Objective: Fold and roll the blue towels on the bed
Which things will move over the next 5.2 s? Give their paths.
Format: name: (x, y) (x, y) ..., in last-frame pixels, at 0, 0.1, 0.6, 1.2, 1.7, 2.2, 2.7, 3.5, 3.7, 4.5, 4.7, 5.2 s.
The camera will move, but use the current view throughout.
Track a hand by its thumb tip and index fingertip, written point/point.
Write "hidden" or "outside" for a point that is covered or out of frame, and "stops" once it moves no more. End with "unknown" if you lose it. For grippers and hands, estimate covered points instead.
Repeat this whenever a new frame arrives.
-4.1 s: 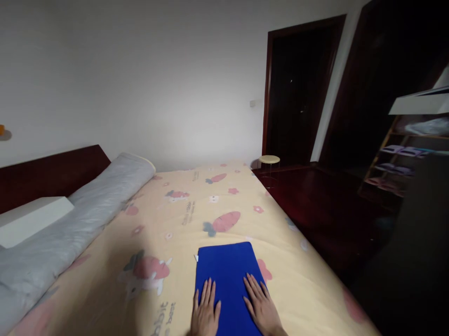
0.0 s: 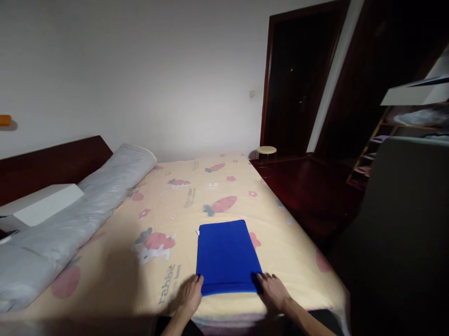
left hand: (194, 292)/(203, 277) (195, 293)/(204, 279) (221, 303)/(225, 281) (228, 317)/(226, 285) (227, 315)/(229, 288) (222, 303)/(217, 281) (210, 292)/(203, 277) (211, 301)/(207, 284) (211, 301)/(205, 284) (207, 301)/(203, 284) (200, 302)/(202, 285) (194, 300)/(202, 288)
right hand: (262, 293)/(255, 276) (262, 292)/(255, 276) (263, 292)/(256, 275) (264, 288)/(256, 273) (227, 316)/(218, 291) (245, 305)/(245, 285) (254, 302)/(253, 283) (254, 302)/(253, 282) (251, 299)/(253, 281) (255, 301)/(247, 286) (263, 299)/(254, 285) (266, 294)/(259, 284)

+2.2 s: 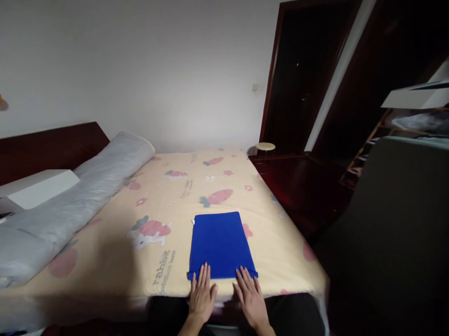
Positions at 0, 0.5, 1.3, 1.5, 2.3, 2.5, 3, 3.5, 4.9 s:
left hand: (213, 286)/(209, 267) (203, 276)/(196, 263) (203, 284)/(200, 269) (203, 284)/(198, 269) (199, 284)/(196, 269) (192, 285)/(195, 270) (187, 283)/(195, 272) (187, 282)/(194, 278) (216, 292)/(225, 282)
right hand: (234, 288)/(235, 270) (242, 286)/(243, 269) (242, 285)/(243, 268) (240, 283)/(243, 267) (243, 284)/(237, 271) (251, 283)/(244, 271) (254, 279)/(248, 270) (254, 275)/(250, 272) (256, 283)/(252, 281)

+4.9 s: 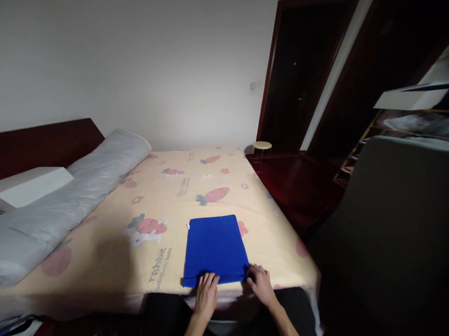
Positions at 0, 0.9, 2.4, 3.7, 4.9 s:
left hand: (212, 287)/(221, 277) (197, 277)/(203, 273) (198, 270)/(201, 264) (198, 268)/(201, 262) (195, 270)/(196, 257)
right hand: (251, 278)/(247, 276) (241, 276)/(234, 270) (234, 271)/(229, 262) (243, 263)/(239, 261) (238, 265)/(237, 254)

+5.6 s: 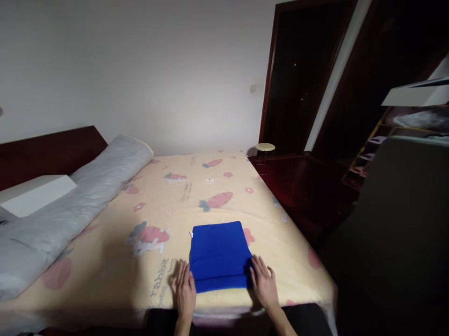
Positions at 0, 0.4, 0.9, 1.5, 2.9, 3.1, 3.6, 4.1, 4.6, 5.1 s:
left hand: (191, 276)/(192, 263) (217, 292)/(222, 276) (192, 295)/(201, 281) (187, 295)/(197, 282) (186, 283)/(190, 278) (186, 283)/(190, 278) (219, 290)/(221, 272) (199, 281)/(199, 267) (213, 275)/(215, 261) (214, 273)/(218, 260)
right hand: (249, 270)/(247, 259) (239, 291)/(230, 277) (251, 287)/(241, 276) (254, 286)/(243, 275) (257, 277)/(251, 273) (258, 277)/(250, 272) (251, 279)/(242, 267) (237, 276)/(235, 264) (229, 272)/(227, 262) (225, 273)/(220, 263)

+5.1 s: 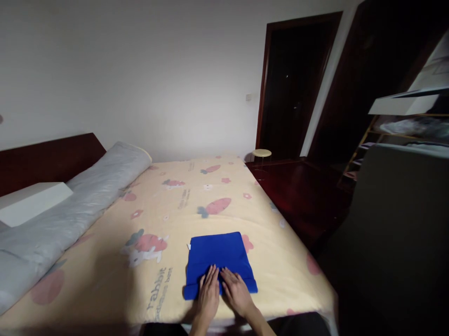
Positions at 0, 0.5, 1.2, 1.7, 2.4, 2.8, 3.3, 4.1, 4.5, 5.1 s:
left hand: (214, 283)/(217, 269) (205, 284)/(205, 271) (206, 284)/(209, 271) (187, 279)/(191, 270) (187, 271)/(189, 260) (194, 270)/(195, 259) (211, 295)/(219, 282) (187, 299)/(195, 289) (188, 298)/(194, 296) (198, 292)/(202, 280)
right hand: (224, 283)/(220, 272) (248, 272)/(245, 265) (243, 270)/(241, 261) (244, 269)/(243, 261) (236, 266)/(234, 256) (242, 265)/(239, 254) (227, 293)/(218, 284) (252, 290)/(243, 285) (249, 289)/(246, 290) (243, 287)/(234, 279)

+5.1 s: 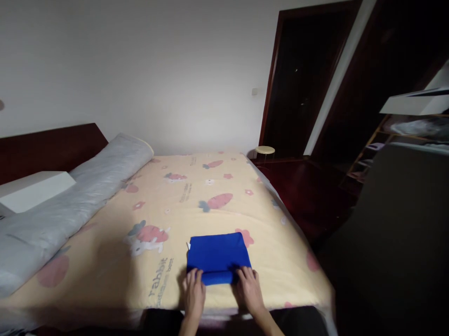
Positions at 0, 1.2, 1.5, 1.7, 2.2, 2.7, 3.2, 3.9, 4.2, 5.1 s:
left hand: (198, 282)/(203, 271) (196, 273)/(200, 266) (212, 268)/(214, 258) (195, 267)/(195, 258) (202, 263)/(206, 253) (212, 260)/(216, 247) (205, 256)/(211, 247) (200, 246)/(204, 240) (187, 244)/(188, 236) (191, 287)/(200, 269)
right hand: (242, 279)/(234, 272) (243, 270)/(238, 260) (225, 268)/(222, 259) (243, 262)/(242, 253) (235, 257)/(233, 249) (222, 260)/(217, 249) (227, 252)/(223, 243) (219, 258)/(215, 247) (236, 248)/(236, 239) (244, 280)/(235, 269)

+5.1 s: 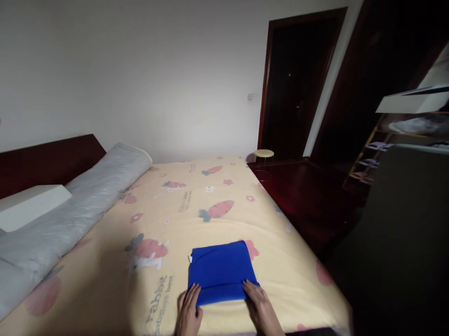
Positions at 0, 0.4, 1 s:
left hand: (192, 308)/(201, 286) (188, 305)/(197, 292) (198, 298)/(204, 280)
right hand: (250, 297)/(239, 285) (251, 297)/(243, 293) (240, 296)/(230, 279)

